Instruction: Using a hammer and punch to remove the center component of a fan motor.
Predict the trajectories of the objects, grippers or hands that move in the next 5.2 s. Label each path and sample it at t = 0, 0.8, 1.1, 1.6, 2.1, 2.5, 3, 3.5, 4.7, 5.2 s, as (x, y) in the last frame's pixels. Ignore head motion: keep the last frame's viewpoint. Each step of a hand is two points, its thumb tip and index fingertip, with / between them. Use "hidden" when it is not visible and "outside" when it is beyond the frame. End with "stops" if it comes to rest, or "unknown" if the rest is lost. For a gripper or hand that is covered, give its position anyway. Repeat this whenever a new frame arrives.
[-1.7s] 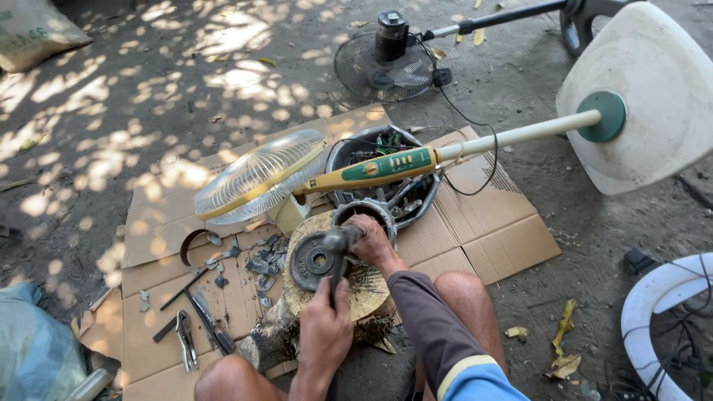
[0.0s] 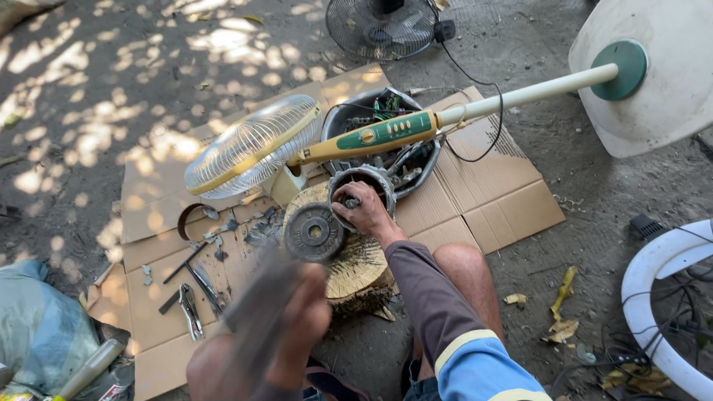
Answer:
ball-peen hammer: (256, 323) (321, 258) (286, 325) (309, 269) (324, 249) (351, 248) (350, 252) (349, 253) (347, 252) (356, 255)
steel punch rod: (352, 204) (351, 207) (353, 214) (368, 197) (370, 194) (374, 200) (364, 215) (365, 215) (374, 225) (387, 212)
round cast-metal motor housing: (362, 198) (360, 197) (360, 198) (363, 194) (350, 218) (345, 217) (339, 223) (345, 221) (352, 218) (359, 219)
left hand: (312, 282)/(314, 278) (335, 277)/(339, 274) (280, 334)/(273, 376) (317, 286)/(319, 279) (332, 262)/(341, 263) (356, 267)/(357, 264) (353, 267)/(357, 269) (354, 270)/(357, 273) (353, 268)/(357, 272) (363, 270)/(368, 276)
right hand: (335, 208)/(336, 200) (334, 197)/(340, 203) (334, 205)/(339, 206) (351, 181)/(349, 198) (357, 180)/(360, 203) (352, 190)/(365, 211) (375, 187)/(384, 207) (340, 209)/(350, 226) (350, 209)/(343, 219) (372, 195)/(367, 219)

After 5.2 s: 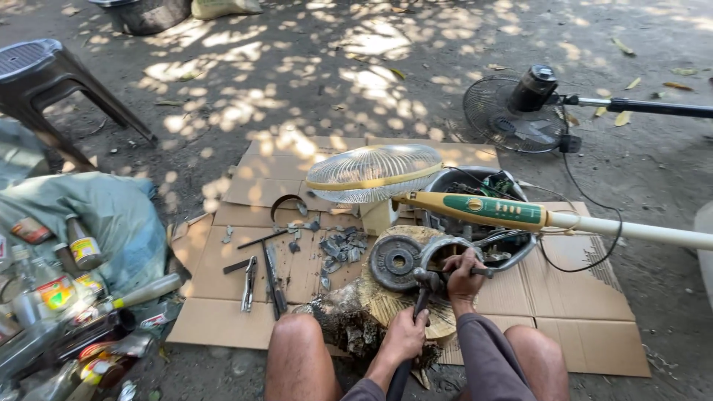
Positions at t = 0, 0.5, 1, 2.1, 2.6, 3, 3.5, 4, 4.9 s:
ball-peen hammer: (423, 296) (416, 295) (431, 321) (417, 306) (414, 297) (422, 299) (427, 305) (428, 317) (415, 312)
steel punch rod: (478, 271) (478, 254) (458, 266) (483, 247) (484, 259) (477, 259) (478, 255) (490, 252) (480, 252)
round cast-metal motor housing: (448, 265) (447, 261) (447, 260) (450, 268) (451, 260) (446, 258) (447, 255) (447, 251) (447, 264)
left hand: (427, 313)/(426, 322) (419, 308)/(428, 322) (430, 338)/(426, 339) (415, 320)/(413, 320) (412, 313)/(408, 309) (415, 318)/(412, 319) (418, 326)/(414, 323) (421, 334)/(417, 333) (411, 328)/(406, 330)
right hand: (470, 249)/(455, 268) (460, 240)/(450, 245) (448, 247)/(438, 265) (463, 235)/(466, 257) (461, 243)/(465, 269) (453, 243)/(461, 271) (457, 238)/(461, 263) (474, 233)/(478, 257) (458, 240)/(454, 258)

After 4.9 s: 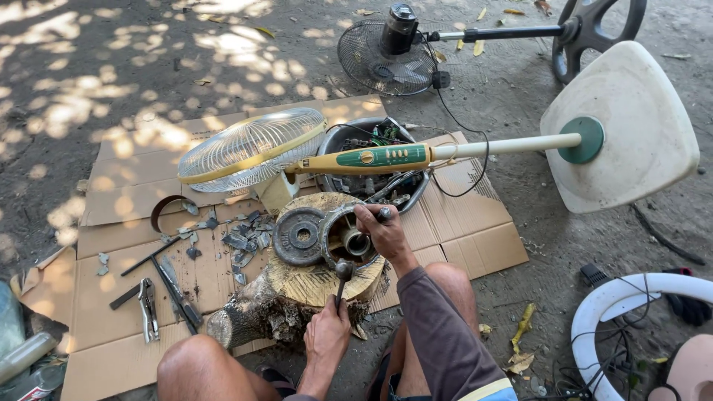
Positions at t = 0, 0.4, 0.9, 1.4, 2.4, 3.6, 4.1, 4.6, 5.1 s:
ball-peen hammer: (341, 286) (341, 286) (342, 285) (338, 290) (325, 290) (352, 255) (340, 249) (346, 252) (344, 261)
steel punch rod: (380, 216) (375, 226) (370, 225) (372, 235) (361, 234) hidden (361, 222) hidden hidden
round cast-metal motor housing: (352, 237) (351, 234) (351, 232) (348, 237) (353, 235) (368, 234) (353, 237) stops
left hand: (340, 303)/(336, 306) (340, 304)/(337, 306) (342, 304)/(337, 306) (339, 305)/(332, 303) (330, 307)/(332, 309) (346, 282)/(341, 297) (346, 272)/(343, 279) (350, 275)/(346, 279) (341, 282)/(332, 280)
right hand: (356, 210)/(357, 229) (349, 219)/(361, 240) (346, 216)/(345, 232) (353, 221)/(342, 239) (345, 222)/(340, 245) (341, 221)/(336, 233) (350, 220)/(337, 223) (342, 244)/(335, 230) (336, 231)/(327, 226)

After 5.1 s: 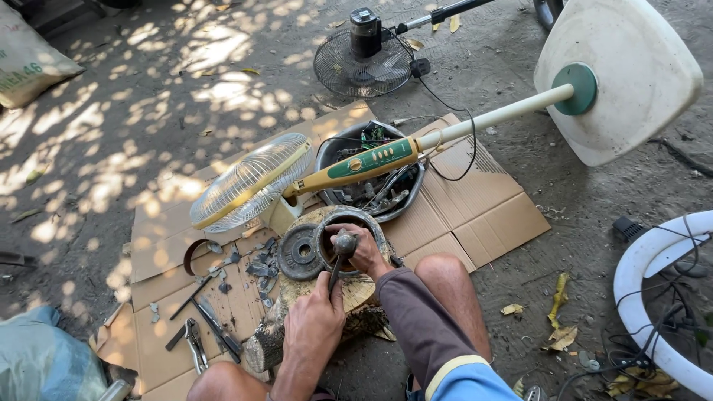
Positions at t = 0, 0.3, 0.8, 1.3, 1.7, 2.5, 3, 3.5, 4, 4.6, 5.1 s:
ball-peen hammer: (338, 265) (338, 271) (327, 266) (336, 265) (289, 274) (308, 289) (340, 261) (338, 280) (322, 256) (326, 256) (330, 256)
round cast-metal motor housing: (350, 239) (348, 244) (353, 240) (347, 237) (347, 236) (346, 237) (346, 232) (328, 227) (341, 235) (345, 234) (347, 231)
left hand: (336, 285)/(331, 285) (339, 290)/(336, 290) (331, 284)/(330, 280) (331, 283)/(333, 263) (299, 296)/(304, 299) (314, 306)/(321, 316) (341, 276)/(337, 272) (339, 286)/(334, 265) (326, 276)/(320, 275) stops
right hand: (332, 238)/(325, 235) (334, 242)/(323, 245) (333, 230)/(329, 237) (327, 247)/(320, 229) (339, 216)/(323, 220) (335, 226)/(318, 231) (337, 230)/(327, 223) (331, 221)/(331, 238) (326, 221)/(320, 239) (320, 228)/(317, 242) (327, 228)/(322, 230)

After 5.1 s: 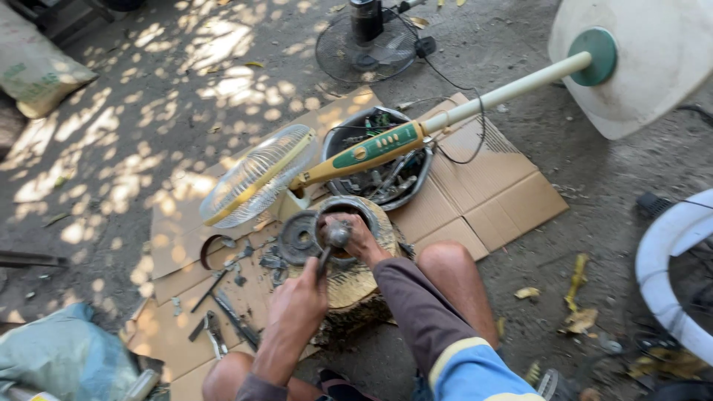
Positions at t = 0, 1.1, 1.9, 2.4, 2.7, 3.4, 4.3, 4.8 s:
ball-peen hammer: (328, 254) (291, 277) (298, 277) (207, 336) (252, 350) (280, 253) (300, 284) (305, 288)
steel punch rod: hidden (328, 236) (330, 238) (329, 234) (337, 229) (353, 228) (365, 217) (351, 221)
dark round weight plate: (302, 236) (302, 236) (302, 236) (302, 236) (302, 236) (302, 236) (295, 268) (301, 272)
left hand: (326, 275)/(318, 278) (302, 300)/(305, 296) (306, 291)/(308, 295) (219, 317)/(221, 300) (295, 310)/(287, 307) (291, 258)/(300, 267) (310, 295)/(314, 297) (316, 297)/(320, 300)
right hand: (326, 226)/(322, 228) (309, 230)/(312, 242) (314, 229)/(312, 239) (315, 223)/(314, 240) (318, 223)/(317, 234) (333, 215)/(322, 225) (345, 203)/(329, 222) (334, 206)/(330, 229)

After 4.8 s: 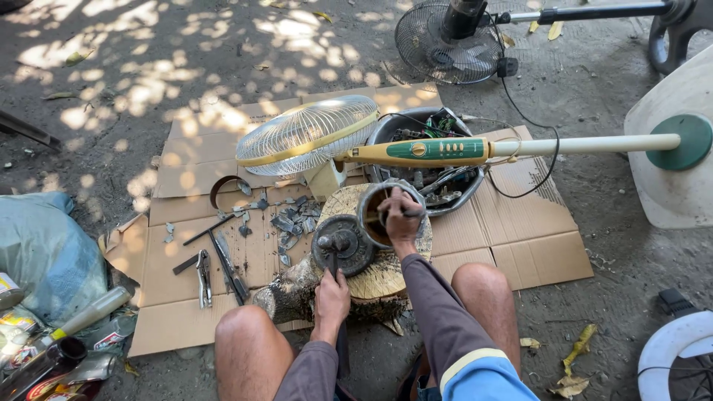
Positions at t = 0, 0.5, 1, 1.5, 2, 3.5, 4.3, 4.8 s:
ball-peen hammer: (333, 261) (336, 260) (323, 257) (338, 251) (339, 250) (340, 247) (338, 242) (364, 249)
steel punch rod: (409, 213) (432, 211) (456, 209) (481, 206) hidden (402, 207) (425, 212) (423, 222)
round cast-metal motor housing: (391, 214) (426, 219) (457, 228) (410, 226) (420, 226) (379, 214) (396, 199) (384, 215)
dark round weight plate: (343, 245) (333, 240) (333, 240) (333, 240) (333, 240) (333, 240) (341, 228) (337, 237)
left hand: (343, 274)/(342, 278) (344, 271)/(340, 270) (333, 276)/(327, 264) (348, 272)/(343, 269) (349, 273)/(341, 262) (349, 268)/(345, 263) (349, 252)/(352, 261) (374, 260)/(373, 267)
right hand: (397, 192)/(384, 213) (455, 202)/(439, 187) (489, 191)/(471, 193) (482, 192)/(457, 214) (462, 190)/(453, 216) (380, 191)/(394, 220) (406, 197)/(411, 224) (404, 199)/(407, 230)

